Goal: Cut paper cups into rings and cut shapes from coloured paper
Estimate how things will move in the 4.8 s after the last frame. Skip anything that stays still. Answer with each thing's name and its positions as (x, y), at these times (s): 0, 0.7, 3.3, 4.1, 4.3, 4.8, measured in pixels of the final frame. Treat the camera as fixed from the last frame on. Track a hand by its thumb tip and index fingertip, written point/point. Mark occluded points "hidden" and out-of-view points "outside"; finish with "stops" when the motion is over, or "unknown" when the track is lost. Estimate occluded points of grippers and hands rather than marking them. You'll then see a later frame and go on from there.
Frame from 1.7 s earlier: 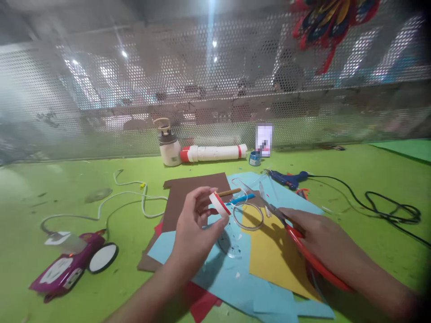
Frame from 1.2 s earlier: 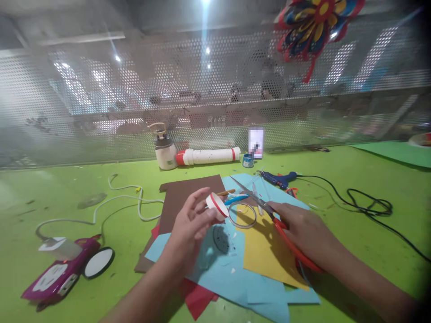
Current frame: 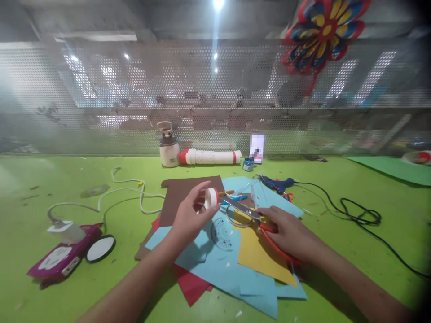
white and red paper cup piece: (211, 199) (207, 195) (206, 196) (201, 195) (203, 196) (205, 199)
large red and yellow handled scissors: (260, 221) (272, 218) (258, 234) (254, 235) (257, 236) (256, 239)
left hand: (219, 204)/(212, 185) (206, 191)/(210, 182) (201, 185)/(211, 184) (196, 185)/(201, 180) (201, 191)/(203, 181) (206, 189)/(211, 183)
right hand: (264, 225)/(254, 212) (277, 224)/(258, 217) (265, 251)/(249, 240) (258, 252)/(246, 240) (261, 251)/(248, 237) (259, 258)/(247, 240)

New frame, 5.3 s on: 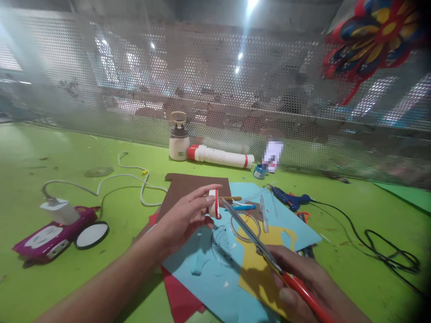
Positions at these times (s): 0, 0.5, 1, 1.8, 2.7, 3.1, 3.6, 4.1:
large red and yellow handled scissors: (271, 260) (273, 263) (271, 268) (270, 270) (276, 265) (276, 268) stops
left hand: (215, 197)/(222, 187) (216, 195)/(223, 190) (208, 187)/(220, 191) (211, 195)/(218, 187) (215, 225)/(221, 195) (219, 216)/(223, 199) stops
right hand: (276, 285)/(259, 264) (274, 291)/(261, 273) (267, 301)/(258, 275) (266, 306)/(256, 268) (289, 296)/(261, 265) (286, 301)/(267, 287) (279, 304)/(263, 288) (280, 302)/(262, 279)

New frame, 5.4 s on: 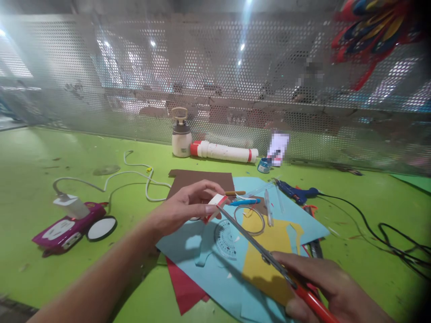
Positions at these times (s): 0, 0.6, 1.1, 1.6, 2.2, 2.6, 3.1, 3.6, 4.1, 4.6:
white and red paper cup piece: (215, 206) (216, 207) (216, 203) (215, 201) (216, 206) (217, 207) (218, 207) (217, 209) (217, 207) (216, 194)
large red and yellow handled scissors: (277, 266) (277, 265) (276, 262) (284, 259) (285, 262) (286, 263) (286, 265) (287, 266) (286, 264) (280, 254)
left hand: (220, 210)/(223, 197) (219, 211)/(223, 198) (218, 211)/(224, 192) (217, 215)/(226, 193) (218, 218)/(228, 196) (218, 219)/(228, 198) (219, 221)/(229, 199) (218, 222)/(228, 200) (216, 222)/(227, 197) (225, 210)/(219, 176)
right hand: (278, 305)/(269, 286) (279, 300)/(275, 292) (284, 298)/(271, 269) (295, 297)/(272, 263) (298, 294)/(274, 275) (300, 298)/(276, 283) (300, 300)/(272, 279) (299, 302)/(282, 292) (309, 292)/(277, 268) (276, 278)/(270, 252)

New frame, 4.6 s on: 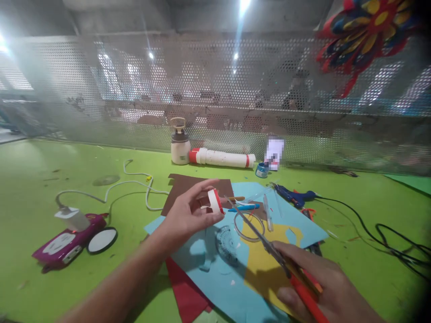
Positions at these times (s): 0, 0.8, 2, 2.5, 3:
left hand: (224, 217)/(218, 184) (231, 224)/(225, 194) stops

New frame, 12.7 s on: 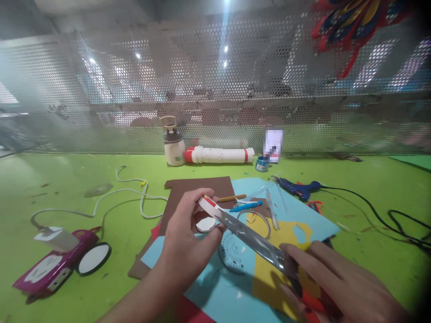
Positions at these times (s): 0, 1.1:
white and red paper cup piece: (211, 209) (219, 214)
large red and yellow handled scissors: (283, 262) (291, 264)
right hand: (303, 289)/(285, 255) (318, 291)/(292, 251)

